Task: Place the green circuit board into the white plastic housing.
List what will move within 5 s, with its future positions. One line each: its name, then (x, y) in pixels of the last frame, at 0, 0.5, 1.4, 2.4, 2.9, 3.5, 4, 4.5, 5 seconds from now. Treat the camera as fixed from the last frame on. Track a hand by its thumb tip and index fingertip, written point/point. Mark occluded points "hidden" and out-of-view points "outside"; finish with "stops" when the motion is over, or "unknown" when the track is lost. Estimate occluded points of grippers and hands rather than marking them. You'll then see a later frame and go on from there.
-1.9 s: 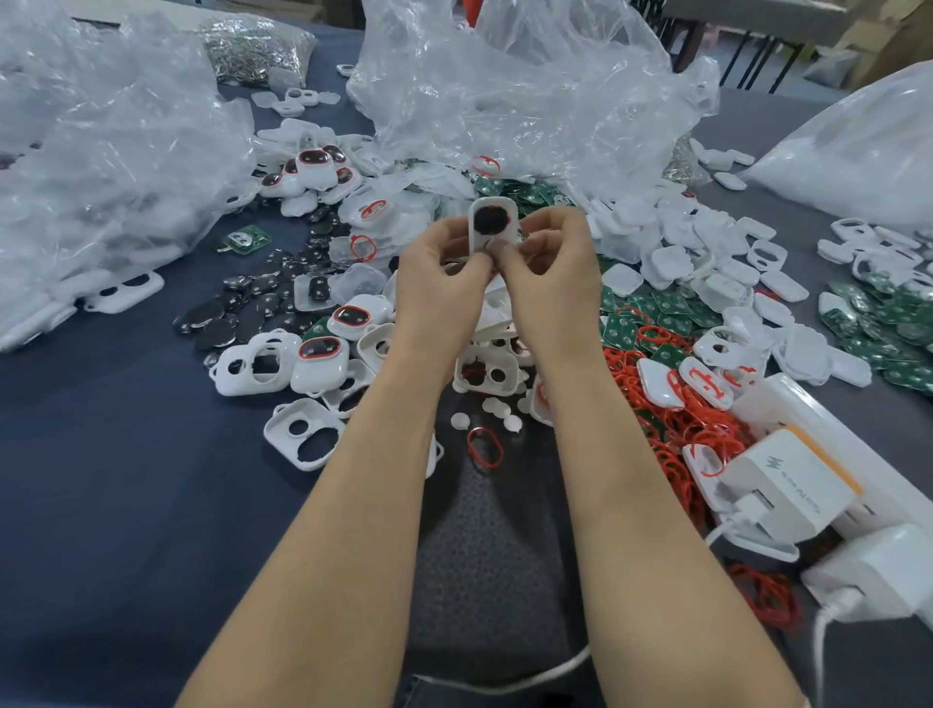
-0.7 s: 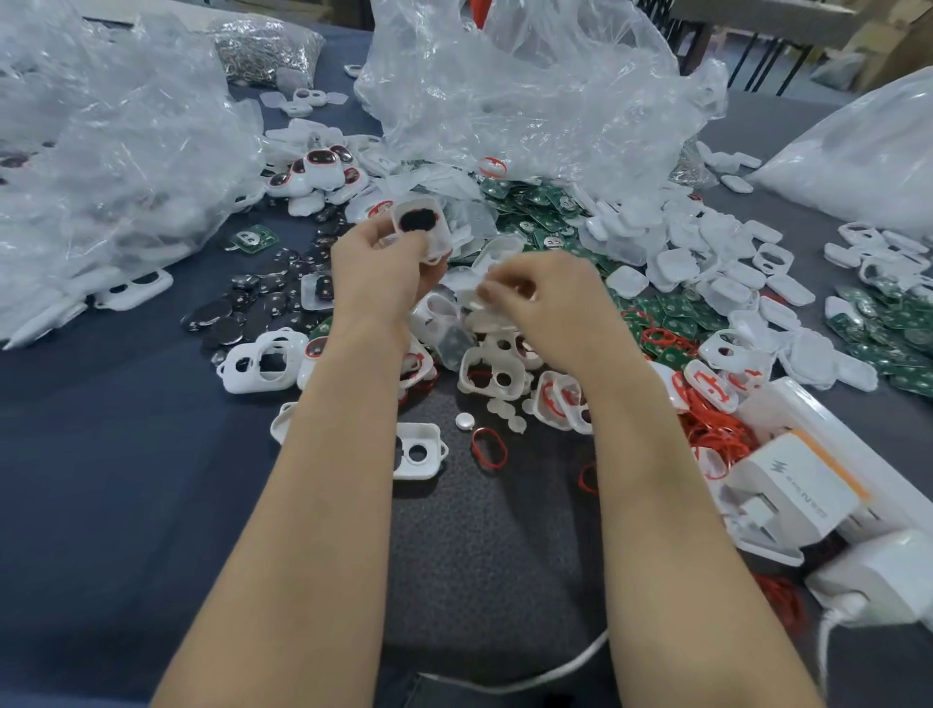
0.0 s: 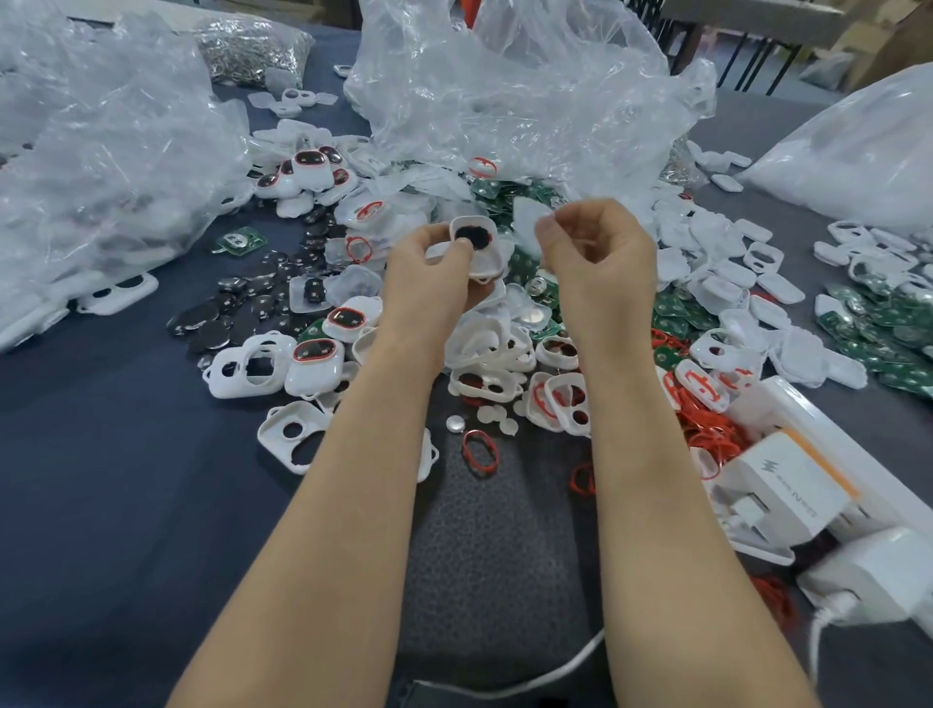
white plastic housing with black window: (475, 245) (478, 256) (475, 260) (475, 259) (482, 264) (485, 263) (499, 284) (502, 282) (496, 273)
translucent plastic insert: (531, 225) (481, 249) (477, 255) (475, 258) (481, 264) (485, 261) (494, 281) hidden hidden
green circuit board: hidden hidden hidden (537, 213) (495, 235) (530, 241) (513, 273) (504, 278) (495, 268)
left hand: (462, 242)/(470, 231) (442, 219)/(477, 244) (465, 227)/(459, 247) (446, 230)/(470, 243) (453, 232)/(484, 240) (470, 251)/(490, 250) (471, 227)/(506, 264) (476, 225)/(510, 261) (499, 268)/(504, 251)
right hand: (543, 219)/(547, 219) (517, 247)/(504, 243) (491, 271)/(493, 272) (544, 221)/(557, 211) (508, 245)/(507, 234) (554, 245)/(553, 217) (525, 253)/(503, 246) (513, 253)/(493, 245) (503, 244)/(503, 238)

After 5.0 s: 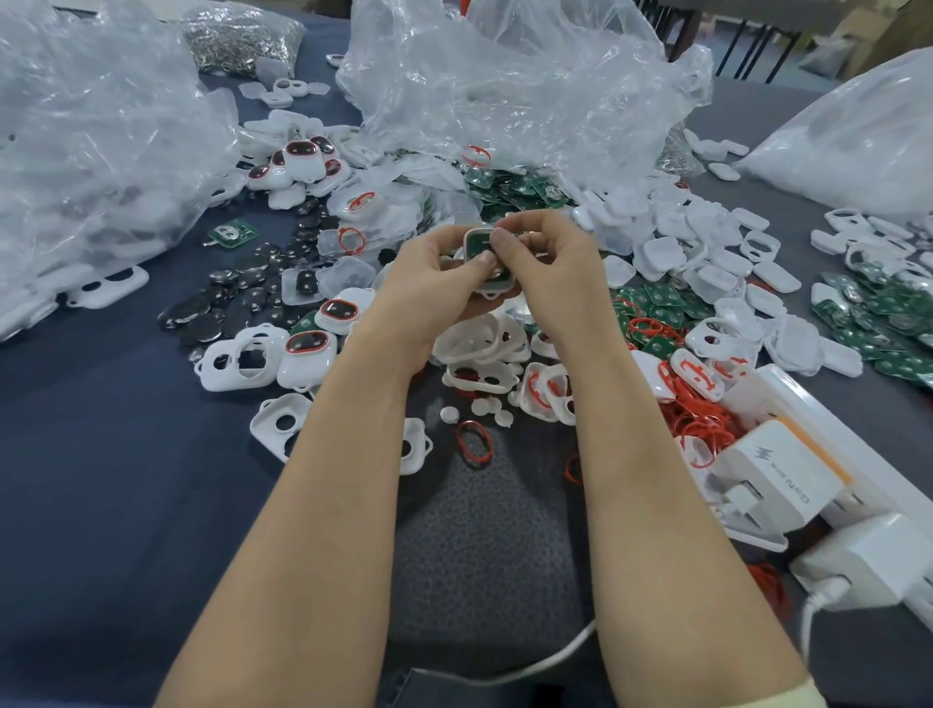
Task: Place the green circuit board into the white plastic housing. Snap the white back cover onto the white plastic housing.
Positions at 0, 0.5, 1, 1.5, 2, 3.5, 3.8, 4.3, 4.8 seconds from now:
white plastic housing with black window: (488, 261) (409, 223) (498, 221) (478, 237) (460, 232) (493, 259) (498, 259) (495, 244) (495, 231)
green circuit board: (487, 257) (409, 220) (496, 218) (476, 235) (458, 229) (483, 250) hidden hidden hidden
white back cover: hidden hidden (608, 265) (554, 211) (522, 210) (506, 250) (505, 255) (498, 240) (497, 224)
left hand: (491, 256)/(497, 239) (409, 219)/(400, 207) (499, 224)/(491, 200) (454, 212)/(467, 217) (463, 233)/(453, 207) (475, 235)/(504, 231) (482, 233)/(509, 231) (484, 233)/(485, 227) (473, 236)/(477, 241)
right hand: (495, 232)/(495, 226) (472, 339)/(483, 307) (613, 280)/(615, 264) (579, 213)/(578, 184) (530, 219)/(544, 215) (522, 227)/(508, 213) (512, 223)/(495, 215) (519, 206)/(501, 227) (487, 232)/(476, 236)

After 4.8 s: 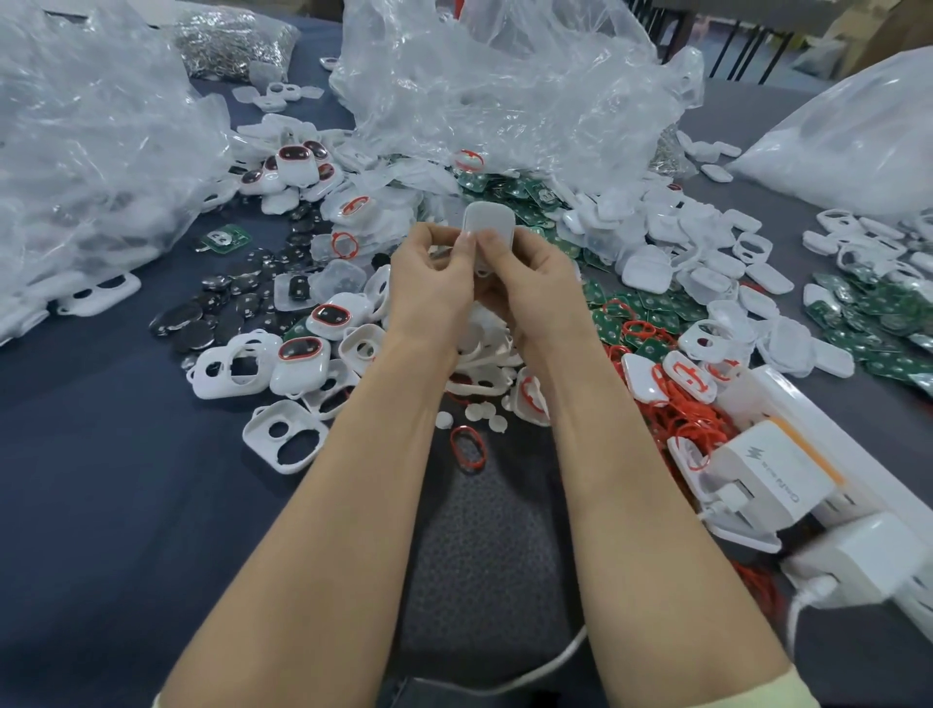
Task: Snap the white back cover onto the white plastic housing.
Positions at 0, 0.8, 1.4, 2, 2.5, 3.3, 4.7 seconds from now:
white plastic housing with black window: (487, 238) (481, 264) (474, 256) (494, 257) (501, 243) (489, 257) (489, 258)
white back cover: (488, 231) (483, 260) (475, 250) (495, 252) hidden hidden hidden
left hand: (465, 242)/(468, 248) (471, 258)/(473, 244) (455, 246)/(453, 245) (483, 247)/(476, 243) (475, 229)/(469, 219) (487, 237)/(479, 245) (475, 254)/(480, 245)
right hand: (478, 239)/(467, 243) (497, 256)/(482, 248) (477, 269)/(463, 277) (497, 265)/(496, 249) (505, 260)/(507, 234) (495, 274)/(484, 266) (492, 258)/(484, 256)

